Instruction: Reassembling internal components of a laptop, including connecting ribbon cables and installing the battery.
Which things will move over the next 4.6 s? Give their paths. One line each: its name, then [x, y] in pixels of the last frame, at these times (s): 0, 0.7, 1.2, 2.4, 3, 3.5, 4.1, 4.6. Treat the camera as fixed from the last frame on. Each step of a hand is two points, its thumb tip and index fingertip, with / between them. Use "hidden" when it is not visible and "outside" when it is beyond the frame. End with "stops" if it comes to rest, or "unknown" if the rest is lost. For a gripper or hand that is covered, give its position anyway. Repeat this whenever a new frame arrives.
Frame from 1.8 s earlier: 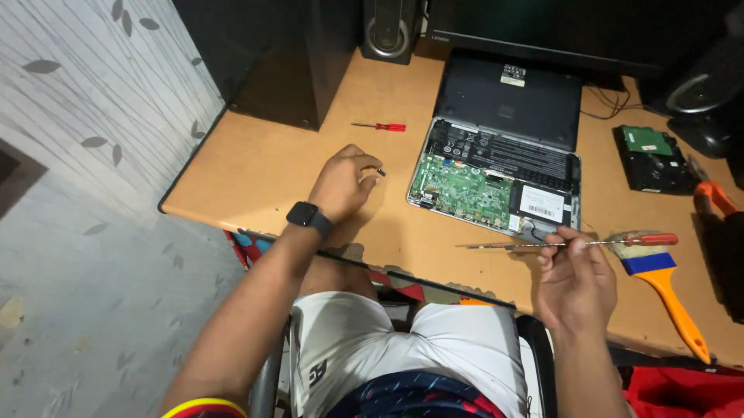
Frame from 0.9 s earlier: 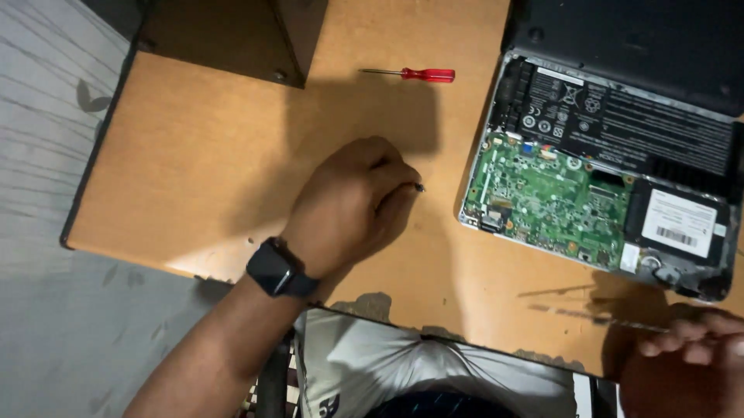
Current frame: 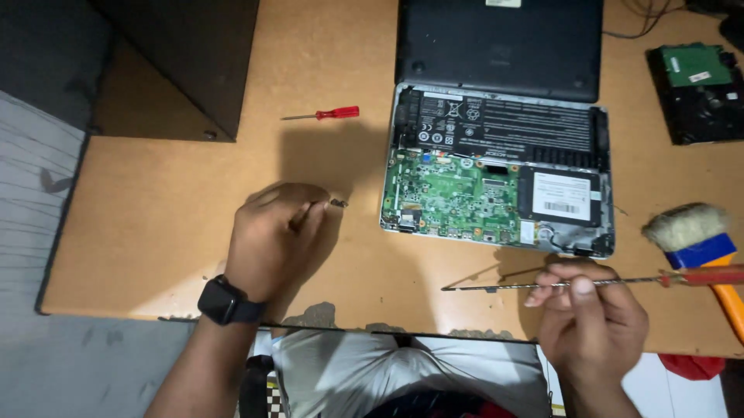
long red-handled screwdriver: [599, 282] [644, 366] [650, 396] [607, 42] [508, 28] outside [538, 68] outside
tiny dark screw: [331, 202] [446, 350] [449, 364] hidden hidden hidden hidden hidden
left hand: [315, 203]/[318, 209] [437, 351]/[434, 341] [440, 364]/[442, 362] [396, 83]/[409, 51] [377, 117]/[392, 98] [396, 118]/[402, 103] [393, 105]/[391, 115] [407, 140]/[414, 129]
right hand: [577, 280]/[562, 272] [670, 376]/[645, 349] [661, 400]/[636, 369] [570, 43]/[575, 44] [481, 43]/[471, 57] [459, 7]/[453, 18] [565, 47]/[551, 65] outside

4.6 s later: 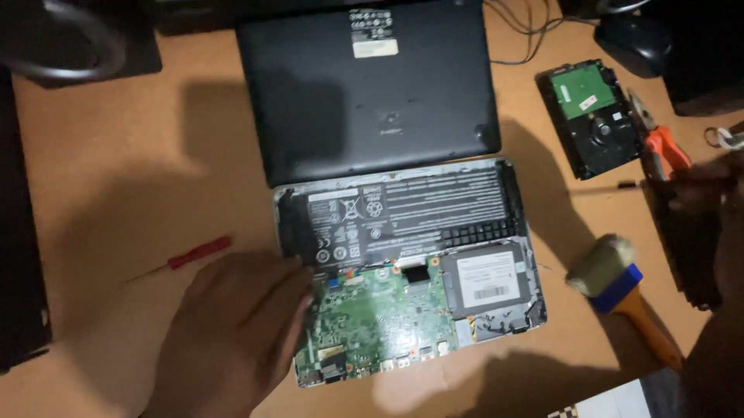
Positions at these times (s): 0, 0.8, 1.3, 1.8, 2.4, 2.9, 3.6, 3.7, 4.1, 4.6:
long red-handled screwdriver: [674, 183] [655, 217] [613, 218] [586, 218] [584, 213] [590, 217] [589, 219] [589, 219] [591, 216] [593, 215]
left hand: [306, 305]/[312, 279] [302, 298]/[306, 286] [303, 303]/[303, 281] [322, 303]/[321, 291] [330, 332]/[325, 316] [334, 334]/[332, 315] [337, 335]/[335, 316] [337, 335]/[335, 315] [331, 334]/[334, 312] [333, 340]/[333, 319]
right hand: [736, 180]/[710, 200] [693, 206]/[670, 207] unknown

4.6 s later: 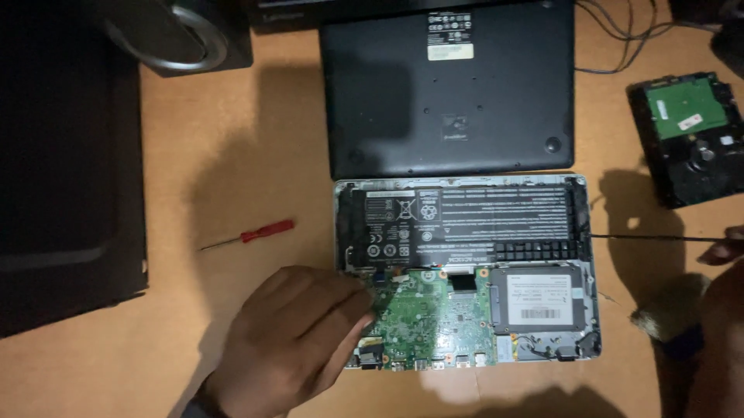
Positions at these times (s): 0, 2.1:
left hand: [367, 321]/[370, 301] [332, 284]/[344, 259]
right hand: outside [705, 209]/[692, 207]

